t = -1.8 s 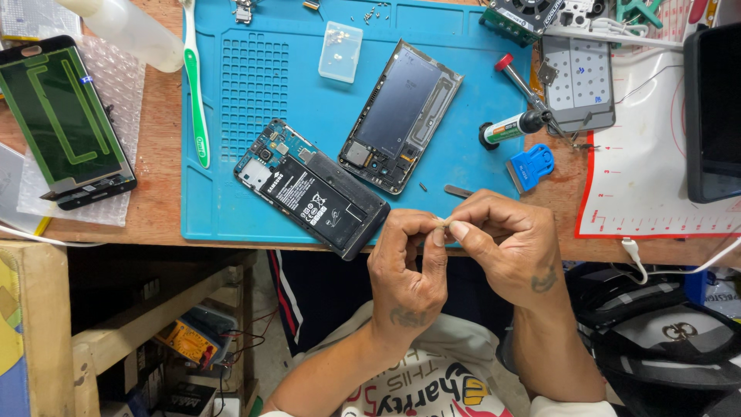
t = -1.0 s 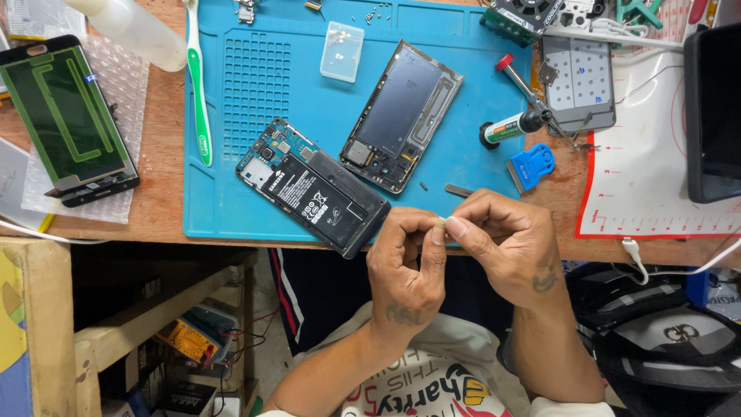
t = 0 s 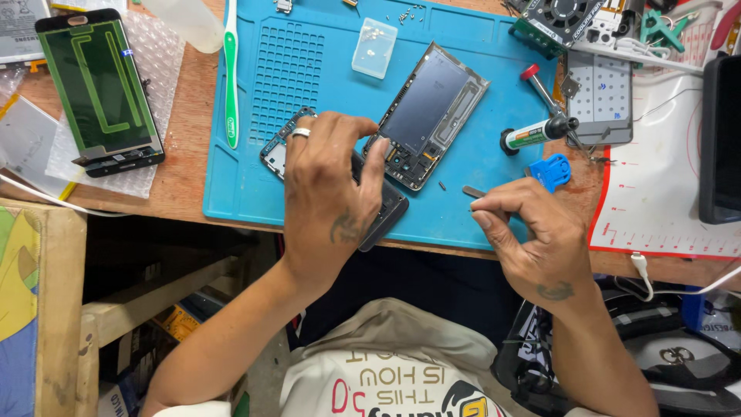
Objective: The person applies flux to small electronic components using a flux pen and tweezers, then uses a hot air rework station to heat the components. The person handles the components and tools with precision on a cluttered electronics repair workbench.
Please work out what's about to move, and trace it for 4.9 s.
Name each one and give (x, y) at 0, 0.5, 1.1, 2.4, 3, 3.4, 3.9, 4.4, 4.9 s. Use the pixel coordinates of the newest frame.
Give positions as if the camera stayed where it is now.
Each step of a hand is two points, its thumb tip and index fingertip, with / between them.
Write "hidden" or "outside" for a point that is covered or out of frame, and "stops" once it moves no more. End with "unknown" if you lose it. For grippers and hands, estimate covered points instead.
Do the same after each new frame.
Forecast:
tiny dark phone component: (471, 208) (460, 184) (459, 174) stops
tiny dark phone component: (441, 185) (441, 185) (441, 185) (477, 244) (475, 246) (478, 244) (472, 240) (469, 245) (466, 245)
left hand: (383, 144)/(373, 132) (376, 134)/(377, 121) (395, 160)/(394, 149) (472, 250)/(473, 244) (472, 250)/(472, 246) (475, 248)/(475, 245) (472, 246)/(469, 237) (465, 249)/(469, 244) (462, 251)/(466, 243)
right hand: (477, 214)/(483, 206) (466, 191)/(472, 181) (455, 200)/(461, 185) (489, 247)/(495, 235) (487, 252)/(489, 246) (486, 248)/(490, 245) (486, 245)/(487, 237) (475, 243)/(489, 237) (478, 249)/(482, 238)

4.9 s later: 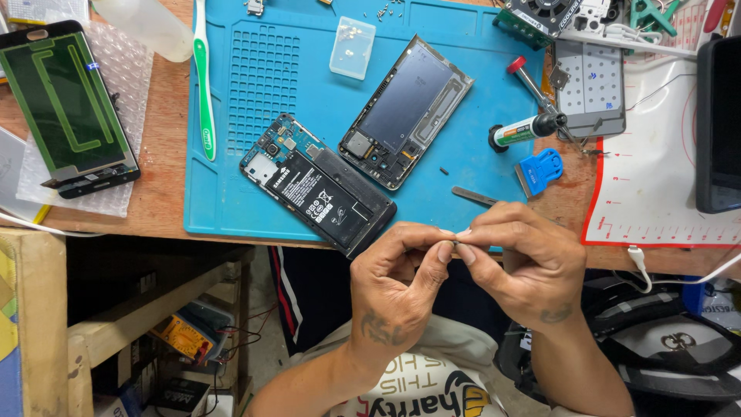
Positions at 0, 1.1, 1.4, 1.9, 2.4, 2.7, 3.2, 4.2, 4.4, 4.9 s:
black flux syringe with green and white label: (524, 130) (524, 130) (524, 130) (524, 130) (524, 130) (524, 130) (571, 211) (550, 200) (544, 200) (539, 203)
tiny dark phone component: (455, 241) (455, 233) (454, 232) (455, 236) (466, 244) (469, 235) (463, 230) (473, 231) stops
left hand: (447, 250)/(451, 241) (453, 240)/(448, 231) (452, 239)/(444, 229) (451, 240)/(449, 235) (462, 248)/(461, 240) (463, 235)/(463, 232) (455, 229)/(459, 226) (463, 231)/(467, 231) stops
right hand: (464, 246)/(468, 235) (470, 237)/(464, 228) (470, 236)/(463, 230) (465, 244)/(470, 225) (471, 253)/(477, 239) (523, 177)/(565, 149) (558, 226)/(576, 185) (538, 209)/(606, 162) (527, 212)/(592, 164) (522, 213)/(587, 165)

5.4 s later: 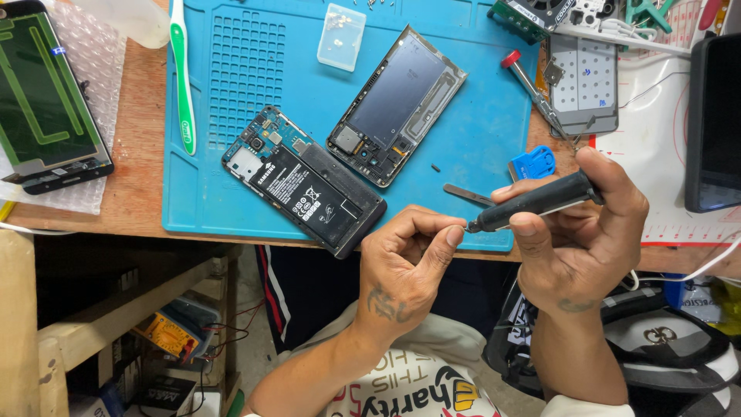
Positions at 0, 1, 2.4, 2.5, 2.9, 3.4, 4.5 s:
black flux syringe with green and white label: (535, 202) (561, 201) (517, 128) stops
tiny dark phone component: (467, 228) (466, 228) (460, 227) (458, 228) (462, 229) (459, 229) (448, 225)
left hand: (458, 229)/(461, 230) (457, 230)/(460, 226) (450, 230)/(451, 222) (448, 231)/(450, 223) (451, 231)/(451, 225) (453, 234)/(452, 226) (440, 227)/(439, 227)
right hand: (518, 214)/(586, 164) (548, 210)/(628, 163) (492, 136)/(524, 118) (490, 133)/(528, 108) (487, 230)/(493, 215) (469, 238)/(475, 229) (501, 213)/(509, 194)

